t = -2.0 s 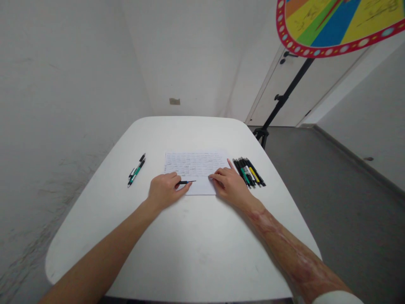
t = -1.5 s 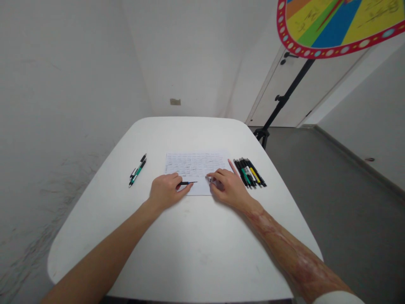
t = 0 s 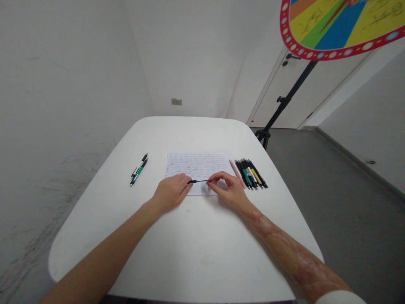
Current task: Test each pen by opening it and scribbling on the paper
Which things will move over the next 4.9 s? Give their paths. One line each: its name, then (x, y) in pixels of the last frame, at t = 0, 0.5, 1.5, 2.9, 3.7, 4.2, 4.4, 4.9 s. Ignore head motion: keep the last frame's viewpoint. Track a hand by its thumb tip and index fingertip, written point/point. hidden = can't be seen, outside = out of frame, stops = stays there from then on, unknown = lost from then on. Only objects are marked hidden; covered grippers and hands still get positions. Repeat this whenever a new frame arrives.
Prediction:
blue pen with black grip: (189, 182) (191, 183) (172, 180) stops
thin ink refill: (202, 181) (202, 183) (204, 180) (184, 180) stops
left hand: (191, 184)/(190, 184) (193, 186)/(191, 185) (178, 176)/(174, 176) (184, 192)/(178, 197) (166, 171)/(168, 170) (170, 170)/(170, 170) (179, 176)/(175, 177) (183, 179)/(180, 182)
right hand: (209, 183)/(209, 182) (207, 183)/(206, 183) (214, 176)/(214, 177) (201, 186)/(200, 187) (219, 173)/(216, 174) (210, 183)/(209, 178) (206, 187)/(205, 181) (205, 187)/(203, 186)

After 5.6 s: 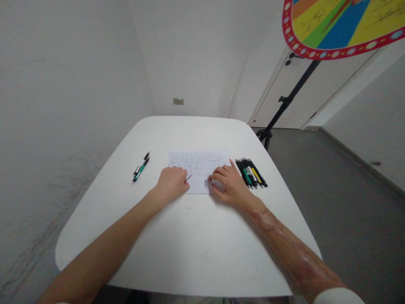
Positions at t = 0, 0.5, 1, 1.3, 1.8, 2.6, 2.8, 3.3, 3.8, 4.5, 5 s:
blue pen with black grip: (175, 179) (175, 179) (175, 179) (175, 179) (175, 179) (175, 179) (175, 179) (175, 179) (175, 179) (174, 180) (185, 181)
thin ink refill: (187, 178) (189, 177) (190, 178) (189, 176) (188, 177) (187, 177) (190, 177) (199, 182) (199, 183) (211, 174) (219, 172)
small pen spring: (206, 181) (202, 182) (197, 184) (197, 184) (199, 183) (201, 180) (202, 179) (210, 178) (204, 181) hidden hidden
left hand: (183, 181)/(182, 182) (184, 179)/(184, 180) (186, 180)/(186, 181) (185, 179)/(185, 180) (184, 178)/(184, 181) (184, 178)/(184, 181) (186, 178)/(186, 181) (195, 182)/(194, 185) (197, 183)/(195, 186) (180, 175)/(173, 179) (187, 182)/(186, 182)
right hand: (214, 185)/(209, 182) (206, 181)/(207, 183) (207, 182)/(204, 185) (200, 186)/(199, 184) (196, 185)/(192, 186) (201, 186)/(202, 187) (205, 180)/(204, 180) (210, 175)/(212, 175) (205, 181)/(205, 180) (216, 172)/(215, 173) (223, 169)/(224, 172)

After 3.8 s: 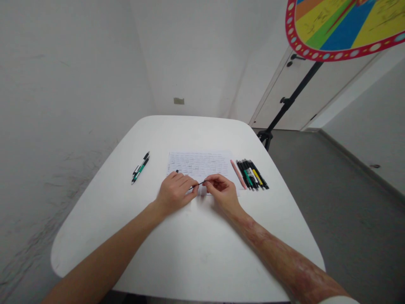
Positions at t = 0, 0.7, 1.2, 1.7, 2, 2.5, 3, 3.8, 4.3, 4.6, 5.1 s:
blue pen with black grip: (177, 171) (173, 181) (185, 182) (189, 183) (191, 182) (193, 184) (192, 183) (193, 181) (195, 183) stops
thin ink refill: (199, 184) (211, 175) (220, 173) (211, 177) (208, 178) hidden hidden hidden hidden hidden hidden
left hand: (197, 184)/(195, 187) (180, 176)/(172, 179) (186, 183)/(185, 182) (190, 185)/(190, 184) (191, 185)/(191, 184) (193, 186)/(193, 185) (192, 185)/(192, 184) (192, 184)/(193, 181) (194, 185)/(194, 182) stops
right hand: (205, 182)/(205, 181) (216, 173)/(216, 174) (224, 170)/(225, 173) (216, 174)/(217, 175) (206, 182)/(206, 178) (205, 184)/(204, 179) (208, 180)/(209, 181) (215, 178)/(214, 177) (212, 180)/(211, 183) stops

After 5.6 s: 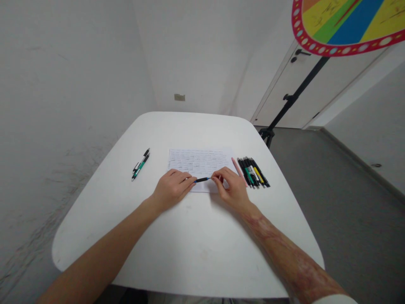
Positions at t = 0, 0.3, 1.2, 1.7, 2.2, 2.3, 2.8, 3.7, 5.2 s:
left hand: (194, 183)/(196, 180) (194, 183)/(196, 181) (190, 179)/(190, 176) (190, 179)/(190, 177) (190, 179)/(192, 177) (190, 179)/(192, 177) (190, 178)/(191, 176) (189, 177)/(190, 175) (192, 182)/(194, 179)

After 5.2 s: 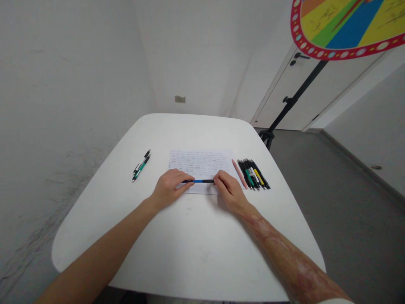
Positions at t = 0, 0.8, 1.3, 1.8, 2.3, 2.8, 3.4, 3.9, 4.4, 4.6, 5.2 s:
blue pen with black grip: (197, 181) (200, 182) (198, 183) (228, 163) (256, 168) (257, 171) (258, 171) (260, 169) (231, 175) stops
left hand: (193, 183)/(194, 181) (194, 185)/(196, 182) (195, 187)/(191, 183) (189, 180)/(189, 173) stops
right hand: (215, 179)/(217, 187) (216, 178)/(221, 188) (205, 186)/(200, 181) (227, 170)/(228, 155) (268, 158)/(254, 177) (270, 162)/(257, 179) (270, 161)/(257, 180) (255, 157)/(253, 177) (222, 169)/(214, 174) (218, 173)/(217, 175) (221, 174)/(226, 179)

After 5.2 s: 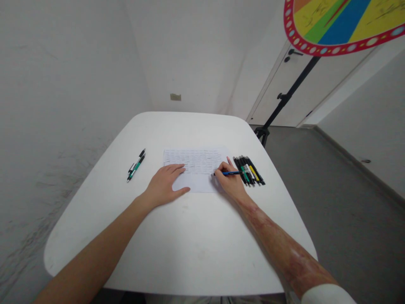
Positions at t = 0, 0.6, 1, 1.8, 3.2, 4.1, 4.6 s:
blue pen with black grip: (228, 173) (229, 173) (229, 174) (230, 173) (231, 174) (234, 163) (245, 156)
right hand: (217, 171)/(222, 177) (218, 171)/(224, 176) (217, 171)/(224, 176) (219, 170)/(226, 176) (220, 170)/(227, 177) (232, 171)/(227, 153) (240, 164)/(236, 148)

